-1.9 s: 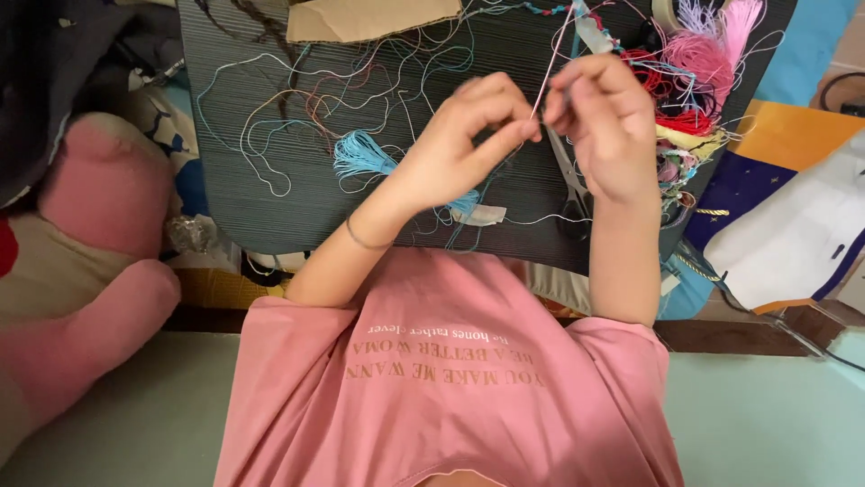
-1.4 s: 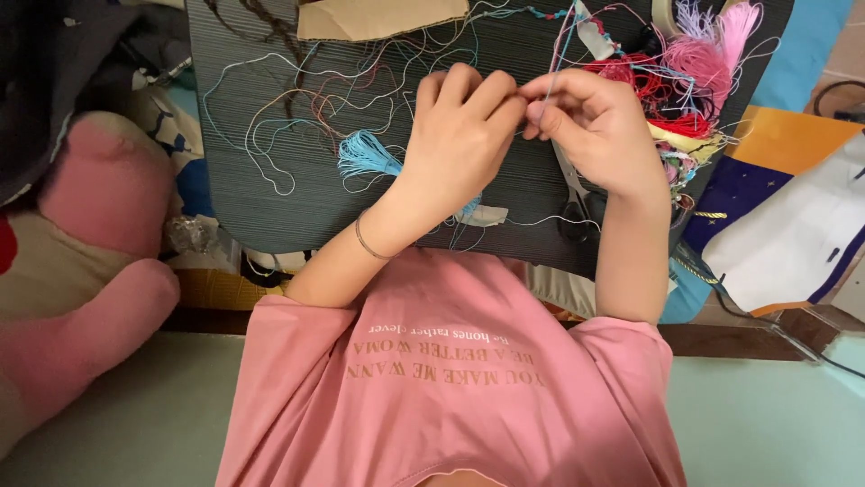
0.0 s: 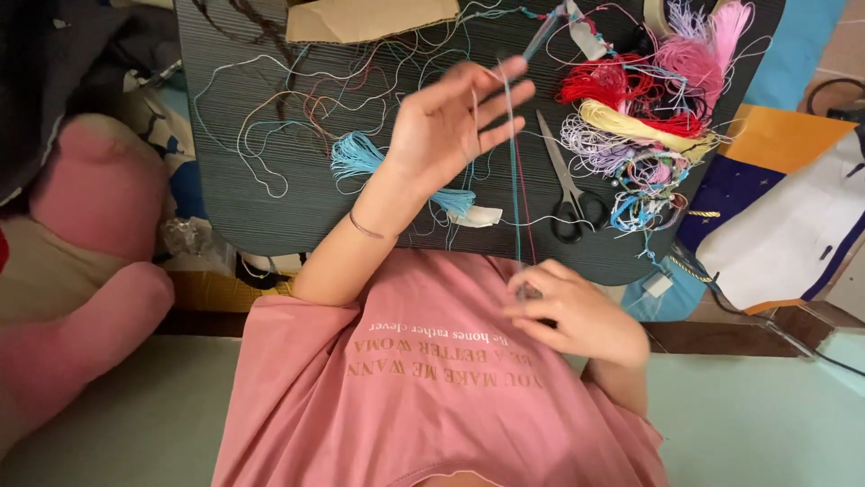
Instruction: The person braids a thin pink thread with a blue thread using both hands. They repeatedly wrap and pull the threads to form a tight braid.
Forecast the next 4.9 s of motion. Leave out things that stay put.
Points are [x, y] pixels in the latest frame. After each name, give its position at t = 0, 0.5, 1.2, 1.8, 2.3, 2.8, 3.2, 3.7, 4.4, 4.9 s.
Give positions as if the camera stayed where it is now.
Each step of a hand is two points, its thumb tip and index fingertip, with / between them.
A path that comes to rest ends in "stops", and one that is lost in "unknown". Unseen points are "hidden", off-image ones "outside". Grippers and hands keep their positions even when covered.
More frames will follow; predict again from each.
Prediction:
pink and blue braiding threads: [524, 61] [503, 64] [493, 59] [483, 55] [510, 42] [516, 50] [524, 38] [524, 28] [517, 29] outside
left hand: [474, 76]/[479, 89] [497, 91]/[498, 107] [486, 86]/[485, 100] [475, 83]/[477, 96] [497, 99]/[513, 106] [509, 107]/[518, 112] [529, 50]/[530, 26] [517, 57]/[529, 32] [509, 64]/[527, 32] [525, 10]/outside
right hand: [515, 329]/[499, 319] [502, 318]/[487, 291] [488, 436]/[484, 420] [633, 28]/outside outside [523, 43]/[520, 38] [525, 47]/[523, 38] outside outside outside

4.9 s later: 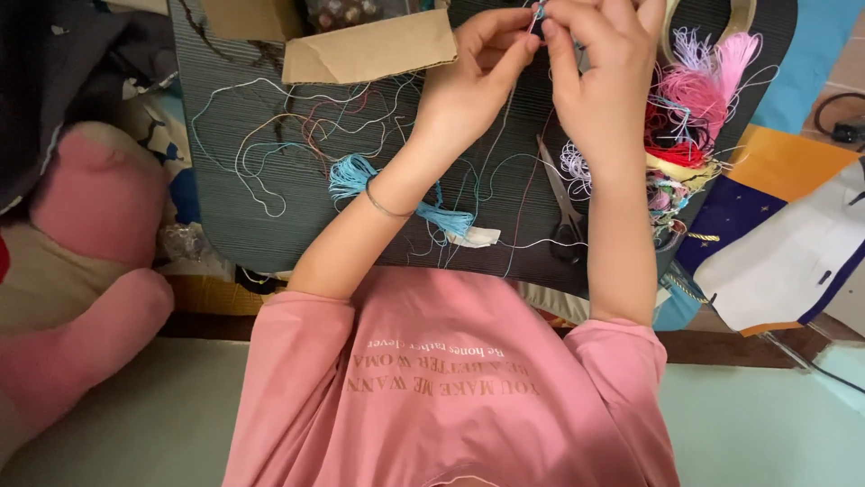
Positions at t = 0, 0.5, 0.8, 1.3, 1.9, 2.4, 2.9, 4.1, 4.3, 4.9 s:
pink and blue braiding threads: [535, 27] [535, 28] [536, 27] [537, 25] [535, 26] [542, 27] [549, 81] [553, 112] [555, 111] [532, 96]
left hand: [530, 42]/[533, 17] [528, 42]/[539, 17] [526, 40]/[537, 22] [524, 35]/[537, 38] [529, 34]/[535, 18] [534, 39]/[538, 46] [547, 113]/[542, 130] [515, 127]/[513, 136] [518, 122]/[510, 132] [509, 128]/[503, 135]
right hand: [553, 15]/[545, 17] outside/[569, 5] [559, 20]/[554, 12] [574, 6]/[564, 7] [552, 26]/[544, 22] [570, 9]/[567, 16] [554, 64]/[548, 78] [555, 254]/[553, 247] [565, 223]/[555, 241] [474, 345]/[464, 347]

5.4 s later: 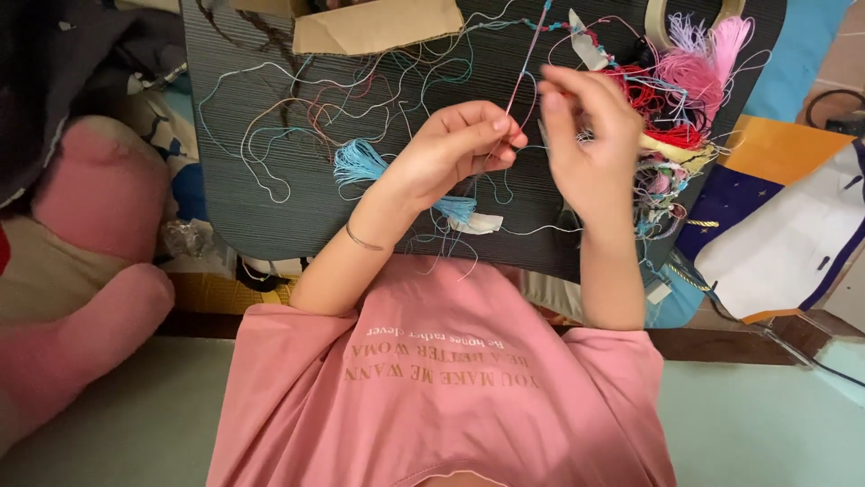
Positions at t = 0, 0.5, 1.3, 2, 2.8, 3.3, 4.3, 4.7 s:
pink and blue braiding threads: [523, 73] [520, 77] [523, 62] [548, 32] [542, 28] [541, 30] [538, 39] [538, 39]
left hand: [507, 125]/[512, 132] [507, 125]/[510, 131] [503, 120]/[508, 118] [538, 44]/[548, 28] [522, 47]/[537, 19] [518, 48]/[540, 22] [529, 43]/[541, 26] [528, 38]/[537, 33]
right hand: [550, 97]/[539, 85] [536, 72]/[524, 73] [575, 25]/[571, 30] [554, 50]/[549, 35] outside/[576, 7] outside [548, 68]/[538, 65] [549, 69]/[538, 68]

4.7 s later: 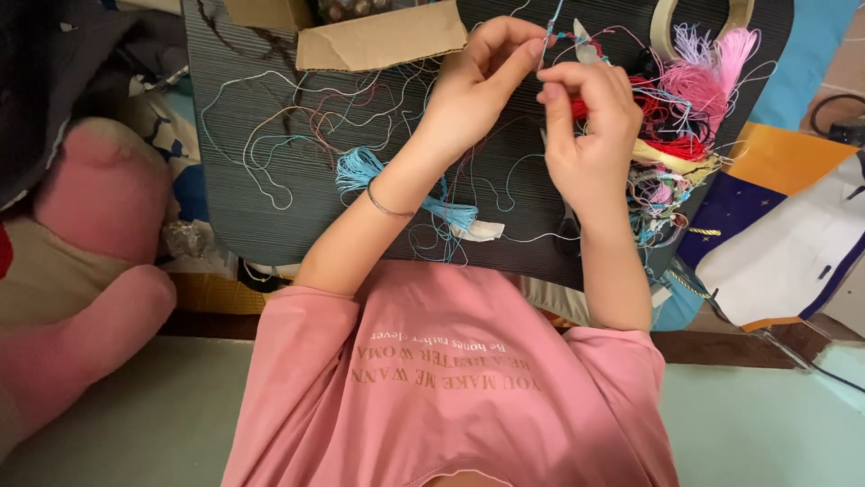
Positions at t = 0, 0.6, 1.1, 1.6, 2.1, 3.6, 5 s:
pink and blue braiding threads: [545, 49] [550, 33] [539, 46] [552, 77] [553, 86] [525, 89] [541, 81]
left hand: [535, 46]/[544, 41] [530, 45]/[543, 42] [524, 64]/[533, 81] [531, 133]/[532, 151] [527, 130]/[511, 139] [493, 142]/[505, 167] [538, 110]/[536, 93]
right hand: [555, 80]/[545, 79] outside/[604, 16] [552, 76]/[547, 74] [585, 105]/[574, 114] [540, 128]/[533, 127] [521, 111]/[519, 110] [548, 87]/[545, 66]

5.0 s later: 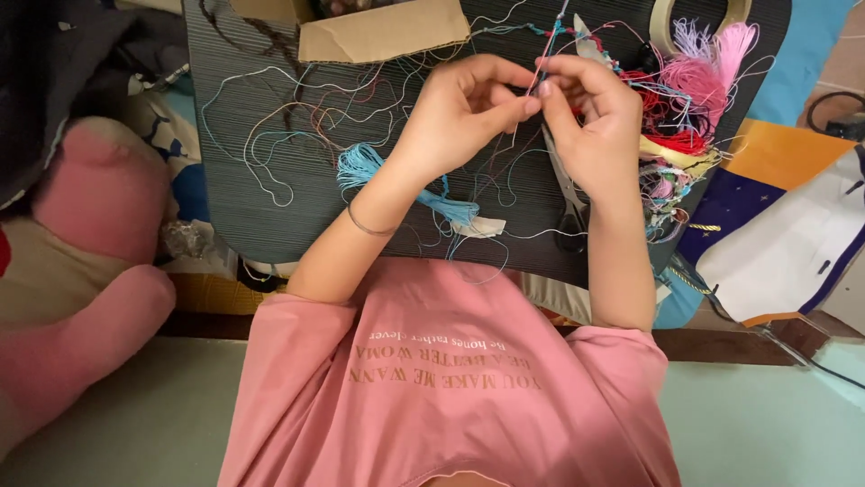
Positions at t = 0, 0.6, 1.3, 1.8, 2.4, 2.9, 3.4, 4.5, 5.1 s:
pink and blue braiding threads: [539, 76] [539, 72] [537, 74] [545, 73] [536, 78] [529, 72] [565, 35] [550, 87] [557, 103]
left hand: [536, 105]/[534, 88] [526, 132]/[526, 125] [499, 159]/[495, 160] [497, 152]/[488, 157] [506, 163]/[499, 168] [508, 149]/[501, 130] [562, 48]/[563, 54] [522, 146]/[513, 151] [509, 138]/[511, 161]
right hand: [546, 82]/[542, 61] [576, 27]/[564, 22] outside/[641, 1] outside/[695, 10] [619, 24]/[603, 32] [563, 21]/[555, 41] [578, 24]/[570, 31] [552, 122]/[531, 102] [631, 153]/[625, 163]

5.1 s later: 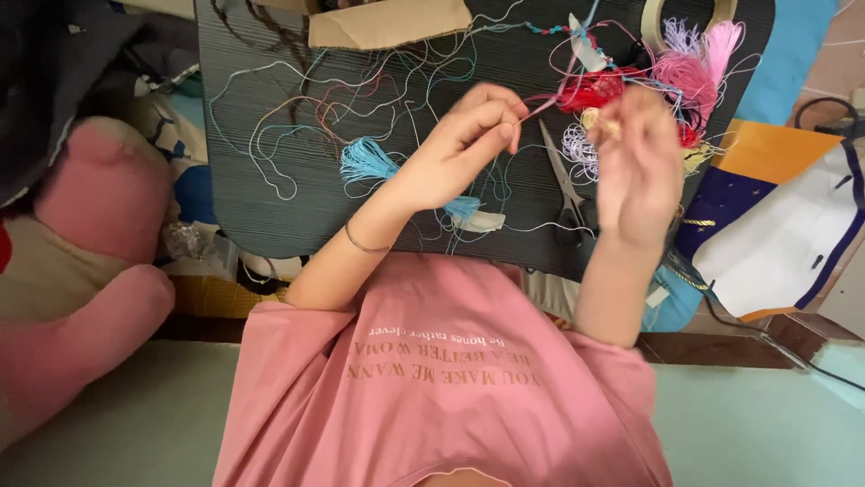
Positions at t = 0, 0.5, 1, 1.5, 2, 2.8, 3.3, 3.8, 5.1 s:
pink and blue braiding threads: [557, 95] [561, 117] [541, 92] [549, 106] [558, 90] [553, 71] [560, 59] [565, 54] [561, 63]
left hand: [511, 128]/[513, 151] [518, 128]/[520, 153] [503, 143]/[515, 168] [498, 161]/[506, 170] [533, 121]/[543, 115] [514, 135]/[523, 142] [554, 89]/[554, 67] [558, 70]/[573, 70] [548, 71]/[566, 55]
right hand: [628, 142]/[623, 153] [492, 318]/[491, 317] [555, 276]/[548, 250] [542, 108]/[532, 102] [564, 86]/[555, 75] [595, 38]/[577, 4] [576, 44]/[564, 52] [591, 25]/[579, 32] [577, 79]/[559, 75]

